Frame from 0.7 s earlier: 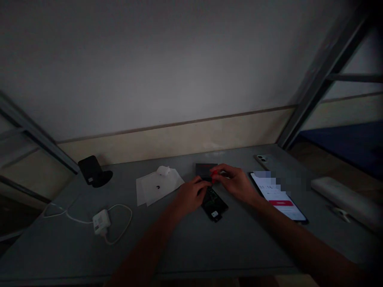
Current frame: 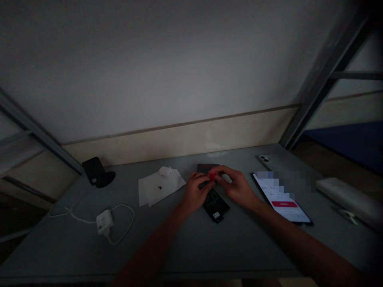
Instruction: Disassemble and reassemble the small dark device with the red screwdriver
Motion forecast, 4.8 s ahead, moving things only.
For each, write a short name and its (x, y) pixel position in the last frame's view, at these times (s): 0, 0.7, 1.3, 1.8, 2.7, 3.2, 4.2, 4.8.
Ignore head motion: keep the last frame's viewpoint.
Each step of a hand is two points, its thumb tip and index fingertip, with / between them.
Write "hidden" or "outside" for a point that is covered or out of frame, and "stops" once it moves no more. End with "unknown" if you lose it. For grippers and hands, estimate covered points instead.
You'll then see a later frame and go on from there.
red screwdriver: (213, 175) (214, 176) (214, 176) (215, 175) (213, 176) (213, 177) (216, 177) (212, 184)
left hand: (215, 183)/(216, 182) (215, 182)/(217, 180) (215, 183)/(215, 180) (214, 183)/(215, 180) (215, 184)/(214, 180) (215, 184)/(215, 181) (218, 188)/(216, 185) (219, 197)/(218, 196)
right hand: (213, 177)/(210, 175) (215, 176)/(210, 176) (215, 177)/(211, 178) (214, 178)/(210, 178) (214, 178)/(209, 177) (214, 179)/(208, 177) (214, 180)/(211, 177) (211, 189)/(212, 189)

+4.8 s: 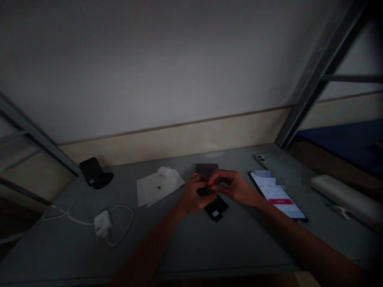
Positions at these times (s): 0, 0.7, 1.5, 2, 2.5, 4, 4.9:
red screwdriver: (211, 183) (211, 184) (213, 185) (217, 190) (216, 186) (216, 181) (213, 180)
green circuit board with white label: (214, 206) (215, 206) (216, 206) (215, 207) (216, 201) (215, 196) (214, 196)
dark device base tray: (212, 210) (213, 210) (214, 211) (214, 212) (214, 206) (214, 199) (213, 200)
left hand: (219, 195)/(217, 195) (218, 196)/(217, 195) (219, 197)/(218, 195) (222, 202)/(221, 199) (222, 195)/(215, 190) (220, 189)/(216, 185) (219, 187)/(215, 185)
right hand: (211, 188)/(211, 188) (211, 189)/(211, 189) (213, 190)/(212, 190) (215, 193)/(213, 195) (214, 187)/(210, 186) (215, 181)/(212, 182) (214, 181)/(211, 183)

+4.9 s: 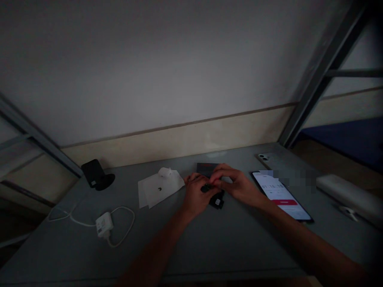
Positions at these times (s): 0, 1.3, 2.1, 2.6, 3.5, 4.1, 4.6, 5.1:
red screwdriver: (214, 180) (217, 173) hidden hidden hidden hidden hidden hidden
green circuit board with white label: (215, 197) (210, 193) (209, 187) (207, 181) (207, 180) (207, 177) (205, 174) (203, 178)
dark device base tray: (214, 201) (208, 197) (207, 194) stops
left hand: (220, 188)/(216, 185) (202, 193)/(207, 181) (203, 192)/(203, 183) (193, 174)/(195, 169) (195, 177)/(198, 174) (180, 175)/(181, 177) (191, 173)/(194, 178) (201, 174)/(206, 180)
right hand: (215, 181)/(212, 183) (218, 191)/(212, 175) (219, 197)/(210, 177) (216, 192)/(208, 174) (216, 191)/(207, 175) (216, 188)/(208, 173) (214, 186)/(209, 169) (211, 188)/(205, 173)

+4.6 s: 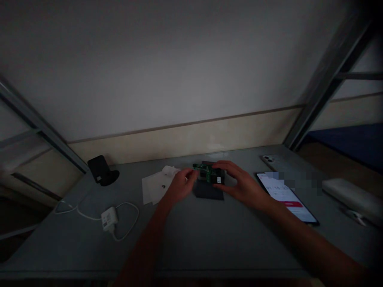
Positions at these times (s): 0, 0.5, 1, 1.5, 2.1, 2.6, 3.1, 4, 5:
green circuit board with white label: (209, 174) (208, 177) (207, 178) (210, 175) (212, 172) (212, 176) (215, 175) (217, 184) (219, 178)
dark device base tray: (209, 191) (209, 191) (209, 191) (209, 191) (209, 191) (209, 191) (209, 191) (209, 191) (209, 201)
left hand: (195, 172)/(198, 177) (206, 173)/(210, 179) (210, 177)/(213, 179) (210, 179)/(211, 179) (171, 183)/(184, 177) (172, 178)/(179, 173) (177, 197)/(179, 198) (196, 184)/(196, 178) (196, 215)/(204, 192)
right hand: (218, 185)/(213, 169) (215, 187)/(209, 172) (215, 189)/(208, 175) (219, 186)/(209, 173) (219, 181)/(214, 167) (220, 185)/(215, 169) (223, 183)/(218, 167) (226, 193)/(217, 174) (226, 187)/(218, 169)

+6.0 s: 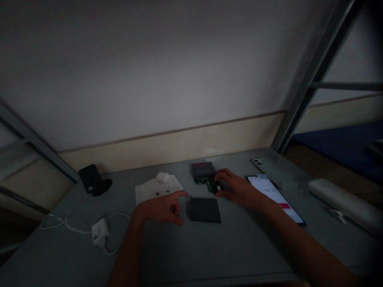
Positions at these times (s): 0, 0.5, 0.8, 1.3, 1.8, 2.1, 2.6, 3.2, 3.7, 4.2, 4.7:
red screwdriver: hidden hidden (228, 186) (220, 189) (219, 191) hidden hidden hidden hidden (222, 171) (223, 173)
green circuit board with white label: (211, 185) (217, 185) (213, 193) (208, 197) (208, 197) (208, 198) stops
dark device base tray: (204, 210) (205, 209) (204, 205) (203, 201) (202, 200) (203, 201) (203, 202) (204, 202) (207, 202) stops
left hand: (183, 226)/(189, 198) (193, 225)/(193, 200) (196, 215)/(195, 190) (200, 216)/(196, 197) (200, 217)/(195, 198) (200, 218)/(196, 191) (200, 215)/(199, 192) (201, 219)/(199, 194) (178, 188)/(179, 179) (165, 192)/(168, 193) (186, 185)/(188, 188)
right hand: (219, 194)/(215, 183) (223, 195)/(218, 183) (225, 202)/(220, 191) (219, 210)/(216, 200) (219, 210)/(214, 200) (218, 209)/(209, 195) (217, 205)/(210, 187) (223, 213)/(209, 193) (220, 196)/(211, 180) (222, 174)/(216, 172) (223, 172)/(222, 167)

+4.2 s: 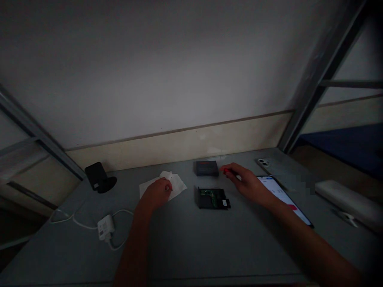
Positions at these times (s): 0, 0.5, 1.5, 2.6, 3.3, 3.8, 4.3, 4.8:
red screwdriver: (226, 171) (228, 173) (216, 178) (206, 174) (205, 176) (204, 176) stops
left hand: (169, 190)/(172, 192) (190, 184)/(192, 187) (200, 188)/(203, 191) (203, 188)/(207, 190) (204, 189)/(208, 193) (202, 188)/(207, 193) (202, 187)/(208, 188) (204, 185)/(206, 182)
right hand: (226, 174)/(220, 171) (228, 171)/(227, 166) (216, 181)/(219, 178) (205, 174)/(204, 170) (203, 176)/(204, 172) (203, 179)/(203, 175) (205, 178)/(200, 176) (200, 181)/(198, 179)

